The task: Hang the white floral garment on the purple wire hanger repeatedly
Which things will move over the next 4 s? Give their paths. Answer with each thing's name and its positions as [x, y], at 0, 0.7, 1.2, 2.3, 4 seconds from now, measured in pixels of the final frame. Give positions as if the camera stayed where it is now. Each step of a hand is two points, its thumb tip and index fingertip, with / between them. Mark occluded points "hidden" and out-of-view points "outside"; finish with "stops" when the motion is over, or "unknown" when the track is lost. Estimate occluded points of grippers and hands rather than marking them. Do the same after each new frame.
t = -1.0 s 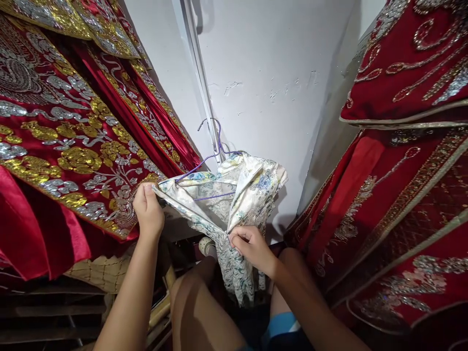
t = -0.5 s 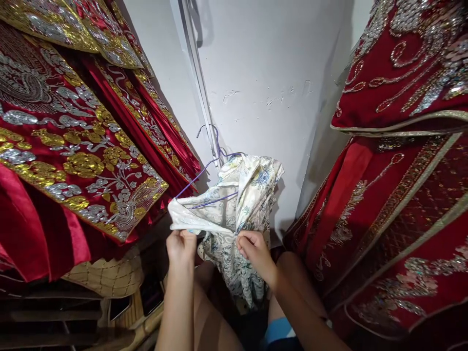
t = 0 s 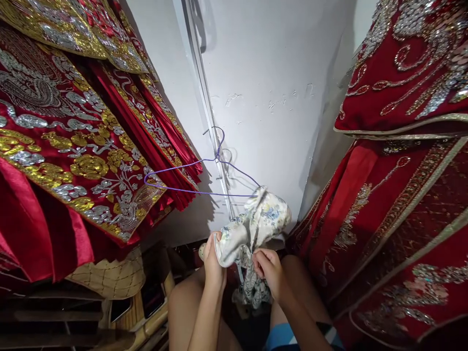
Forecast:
white floral garment: [252, 239] [253, 284] [234, 247] [220, 237] [242, 231]
purple wire hanger: [208, 177] [208, 177] [208, 177] [231, 177] [225, 171]
left hand: [223, 235]/[222, 243] [244, 264]/[250, 265] [206, 252]/[203, 264] [188, 194]/[190, 188] [178, 193]/[179, 189]
right hand: [252, 254]/[258, 268] [251, 269]/[249, 268] [234, 186]/[228, 187] [247, 198]/[252, 203] [285, 174]/[270, 179]

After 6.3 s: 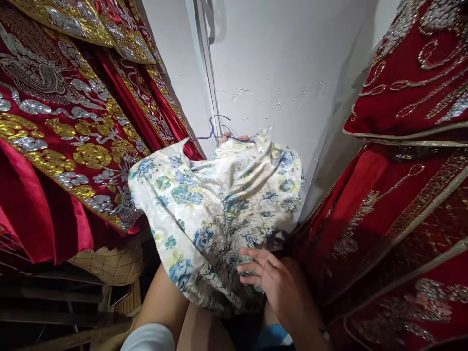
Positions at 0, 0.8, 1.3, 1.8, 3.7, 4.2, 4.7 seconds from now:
white floral garment: [219, 222] [215, 234] [207, 235] [220, 218] [210, 220] [237, 241] [240, 278]
right hand: [262, 261]/[247, 255] [240, 235]/[244, 241] [239, 232]/[245, 249] [229, 252]/[230, 266] [226, 226]/[227, 233] [245, 235]/[250, 246] unknown

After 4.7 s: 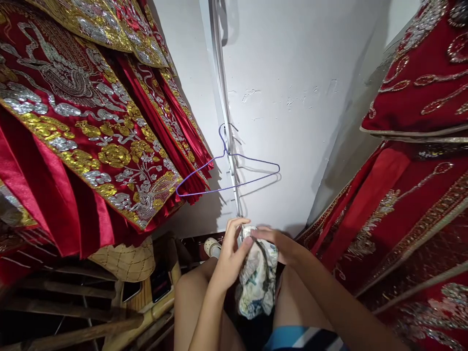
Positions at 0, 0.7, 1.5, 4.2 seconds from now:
white floral garment: [256, 275] [232, 246] [230, 237] [243, 204]
purple wire hanger: [228, 173] [228, 173] [236, 176] [236, 151]
left hand: [252, 238]/[257, 230] [219, 251]/[200, 263] [182, 212]/[185, 216] [170, 181]/[165, 175]

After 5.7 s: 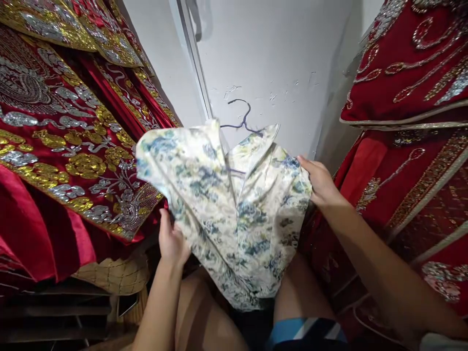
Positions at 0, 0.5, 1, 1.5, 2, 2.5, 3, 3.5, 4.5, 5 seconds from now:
white floral garment: [230, 210] [216, 219] [222, 232] [222, 227] [229, 226] [228, 225] [222, 222] [228, 213] [231, 219] [228, 213]
purple wire hanger: [238, 144] [203, 172] [222, 178] stops
left hand: [178, 208]/[199, 199] [198, 236]/[195, 227] [228, 267]/[217, 246] [236, 270]/[223, 249] [243, 271]/[232, 250] [245, 271]/[236, 251] [227, 268]/[205, 258] [248, 265]/[247, 262] [222, 192]/[222, 174] [167, 179]/[173, 183]
right hand: [292, 156]/[293, 167] [264, 170]/[263, 176] [276, 222]/[276, 222] [241, 255]/[256, 266] [252, 248]/[268, 267] [247, 248]/[266, 264] [255, 254]/[256, 275] [242, 258]/[241, 279] [232, 183]/[232, 197] [239, 215]/[241, 225]

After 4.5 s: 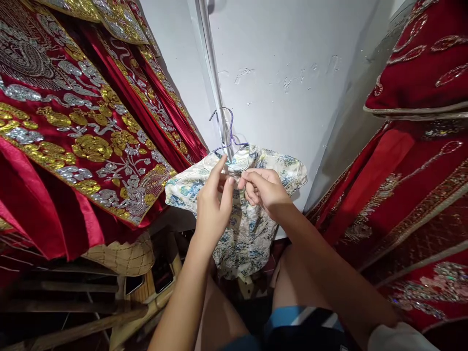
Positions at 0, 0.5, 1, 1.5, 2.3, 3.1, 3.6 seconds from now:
white floral garment: [240, 210] [235, 203] [244, 215] [252, 248] [243, 245] [234, 227] [236, 229]
purple wire hanger: [231, 154] [231, 154] [231, 154] [231, 154] [231, 154] [246, 163] [251, 164]
left hand: [232, 181]/[231, 163] [174, 165]/[180, 170] [189, 216]/[190, 219] [231, 225]/[236, 233] [219, 260]/[210, 274] [172, 186]/[177, 180] [189, 178]/[185, 196]
right hand: [242, 173]/[242, 187] [246, 207]/[247, 216] [257, 231]/[260, 247] [255, 207]/[250, 216] [253, 190]/[249, 177] [255, 188]/[269, 194] [254, 191]/[269, 198]

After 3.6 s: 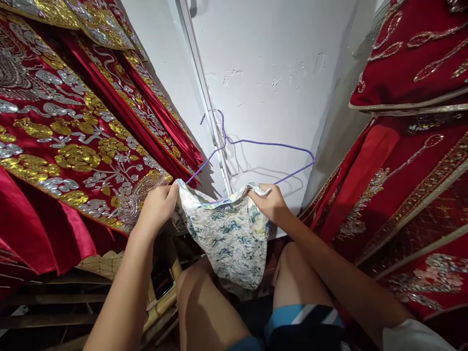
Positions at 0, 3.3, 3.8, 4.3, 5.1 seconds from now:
white floral garment: [230, 232] hidden [217, 233] [222, 220] [230, 208]
purple wire hanger: [241, 166] hidden hidden [219, 169] [219, 169]
right hand: [247, 193]/[262, 199] [244, 278]/[229, 267] [256, 253]/[249, 262] [241, 230]/[250, 242] [241, 243]/[246, 251]

